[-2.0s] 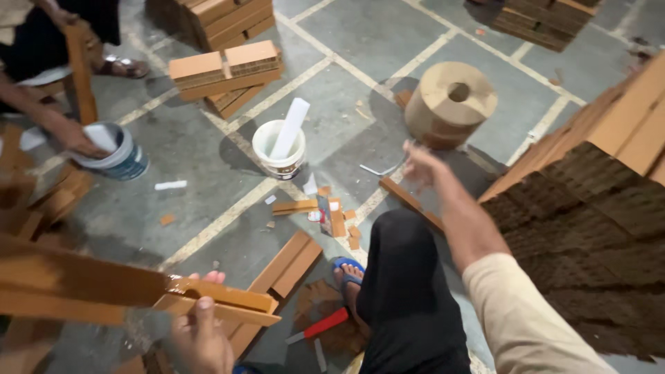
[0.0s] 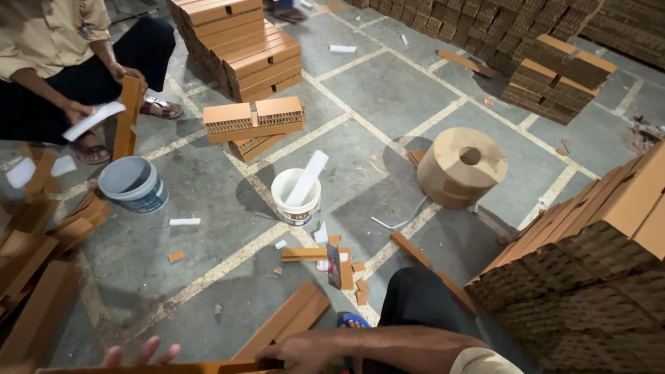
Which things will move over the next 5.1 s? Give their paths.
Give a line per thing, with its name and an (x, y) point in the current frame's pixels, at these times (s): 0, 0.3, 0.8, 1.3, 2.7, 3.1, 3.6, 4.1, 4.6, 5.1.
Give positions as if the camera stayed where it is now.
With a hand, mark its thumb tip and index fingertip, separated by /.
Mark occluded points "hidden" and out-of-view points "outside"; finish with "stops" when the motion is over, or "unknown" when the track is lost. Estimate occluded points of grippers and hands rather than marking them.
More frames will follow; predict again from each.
brown cardboard angle strip: (171, 369) (185, 362) (228, 347) (221, 348) (203, 368) (223, 350) (222, 360) (276, 276) (158, 324) (121, 345)
right hand: outside/(256, 357) outside/(249, 315) (258, 362)/(246, 348) (254, 363)/(252, 347) outside/(213, 348) (249, 369)/(239, 344) outside/(229, 349) (276, 294)/(267, 279) (264, 369)/(245, 343) outside/(241, 353)

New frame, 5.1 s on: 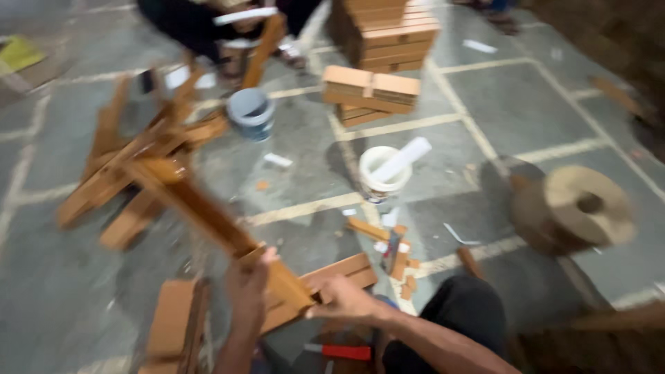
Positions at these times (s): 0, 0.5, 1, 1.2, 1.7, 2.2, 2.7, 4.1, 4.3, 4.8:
brown cardboard angle strip: (223, 234) (244, 228) (302, 233) (295, 236) (301, 245) (333, 309) (321, 269) (314, 288) stops
long honeycomb cardboard block: (317, 289) (317, 289) (317, 289) (317, 289) (317, 289) (317, 289) (317, 289) (321, 306) (320, 304) (318, 299)
left hand: (271, 256)/(268, 253) (288, 260)/(274, 245) (305, 274)/(312, 252) (311, 279)/(321, 255) (300, 262)/(301, 248) (313, 279)/(338, 281) (193, 251)/(232, 243) (300, 323)/(297, 292) (301, 319)/(297, 290) (314, 313)/(294, 283)
right hand: (307, 317)/(298, 289) (313, 315)/(307, 277) (328, 280)/(313, 271) (330, 288)/(308, 278) (336, 267)/(329, 264) (325, 270)/(337, 243) (347, 275)/(339, 246) (329, 311)/(317, 278) (329, 311)/(317, 279) (400, 174)/(398, 179)

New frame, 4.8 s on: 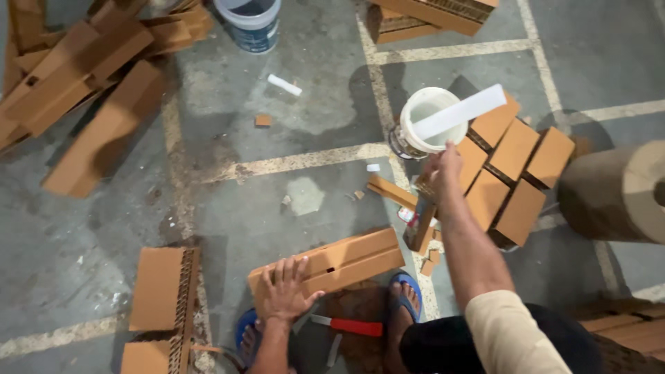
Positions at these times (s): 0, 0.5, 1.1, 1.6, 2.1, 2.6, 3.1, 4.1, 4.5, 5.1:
brown cardboard angle strip: (324, 259) (335, 258) (321, 272) (351, 251) (340, 249) (337, 259) (332, 253) (336, 241) (310, 266) (334, 262)
long honeycomb cardboard block: (327, 270) (326, 282) (304, 296) (345, 267) (347, 266) (349, 274) (347, 273) (346, 268) (331, 286) (345, 275)
white glue bucket with foam strip: (429, 124) (417, 126) (145, 164) (94, 270) stops
left hand: (323, 293)/(303, 257) (329, 289)/(308, 254) (340, 289)/(321, 251) (353, 290)/(334, 250) (329, 288)/(323, 242) (321, 296)/(316, 247) (319, 275)/(293, 242) (286, 276)/(261, 271) (313, 301)/(294, 262) (323, 297)/(322, 258)
right hand: (451, 137)/(445, 141) (429, 134)/(426, 128) (205, 178)/(207, 185) (188, 253)/(194, 232) (373, 281)/(367, 233) (381, 282)/(372, 237) (368, 279)/(380, 234) (395, 252)/(411, 232) (345, 297)/(341, 255) (361, 290)/(349, 252)

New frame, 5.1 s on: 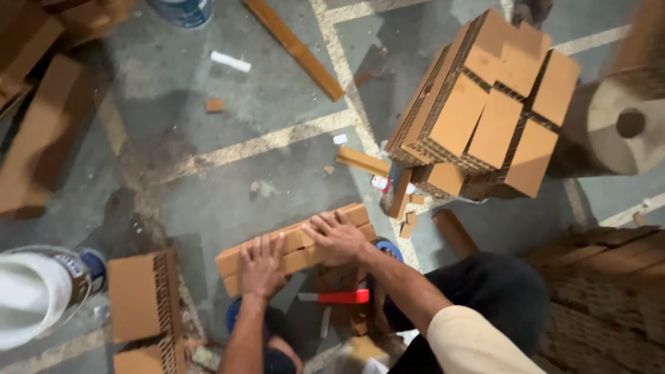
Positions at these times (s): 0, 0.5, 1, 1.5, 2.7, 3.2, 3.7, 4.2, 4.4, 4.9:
left hand: (290, 274)/(281, 236) (291, 282)/(271, 237) (295, 274)/(276, 230) (302, 265)/(281, 225) (304, 221)/(294, 215) (268, 231)/(248, 218) (266, 243)/(248, 222) (287, 249)/(286, 224) (285, 260)/(283, 232) (295, 272)/(282, 230)
right hand: (324, 261)/(306, 226) (343, 260)/(327, 217) (334, 261)/(317, 217) (324, 256)/(304, 218) (316, 250)/(302, 219) (321, 257)/(302, 218) (321, 256)/(301, 217) (325, 256)/(308, 216) (344, 252)/(331, 210) (316, 252)/(316, 208)

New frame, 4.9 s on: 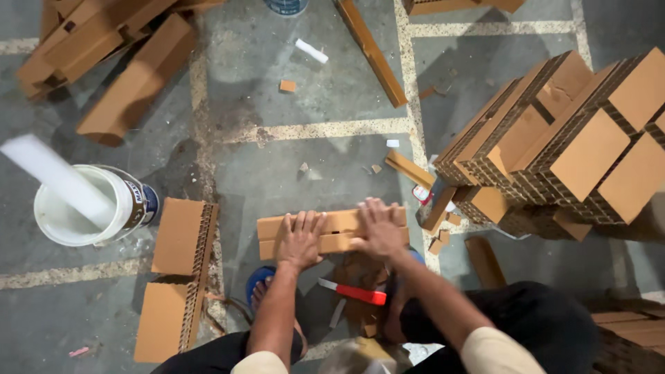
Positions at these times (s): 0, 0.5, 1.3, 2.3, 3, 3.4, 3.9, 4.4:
left hand: (321, 260)/(322, 216) (324, 245)/(319, 217) (326, 247)/(320, 214) (330, 251)/(320, 210) (296, 231)/(281, 219) (253, 217)/(258, 223) (307, 216)/(294, 201) (338, 209)/(330, 209)
right hand: (348, 246)/(359, 205) (310, 249)/(319, 211) (327, 226)/(334, 202) (342, 247)/(346, 206) (380, 256)/(379, 212) (413, 202)/(406, 210) (377, 209)/(385, 192) (340, 212)/(344, 199)

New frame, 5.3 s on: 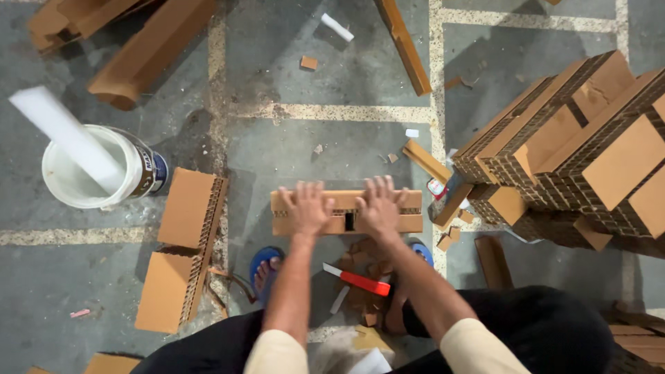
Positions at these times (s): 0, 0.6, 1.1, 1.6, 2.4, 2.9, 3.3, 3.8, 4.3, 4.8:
brown cardboard angle strip: (346, 199) (345, 198) (340, 201) (344, 192) (343, 206) (345, 213) (345, 209) (345, 207) (340, 196) (343, 201)
long honeycomb cardboard block: (346, 214) (345, 214) (340, 215) (344, 201) (343, 193) (345, 199) (344, 196) (345, 196) (340, 184) (343, 190)
left hand: (329, 198)/(317, 181) (332, 191)/(318, 182) (253, 183)/(256, 185) (241, 196)/(266, 205) (286, 177)/(272, 168) (345, 169)/(337, 155) (294, 173)/(266, 159) (257, 174)/(264, 188) (268, 181)/(260, 173) (330, 214)/(324, 167)
right hand: (361, 197)/(373, 180) (355, 194)/(364, 178) (419, 185)/(425, 180) (436, 180)/(415, 192) (404, 175)/(423, 163) (350, 167)/(355, 150) (386, 164)/(394, 159) (422, 157)/(417, 167) (406, 173)/(417, 157) (359, 211)/(359, 165)

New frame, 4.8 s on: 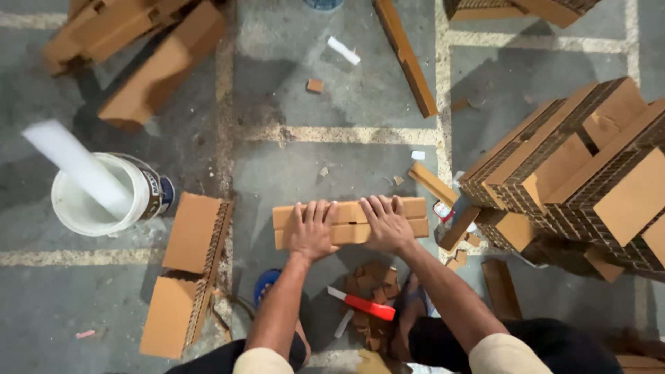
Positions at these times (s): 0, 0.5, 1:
left hand: (337, 244)/(332, 200) (317, 216)/(296, 194) (262, 211)/(273, 208)
right hand: (365, 242)/(365, 198) (382, 219)/(391, 190) (421, 198)/(425, 190)

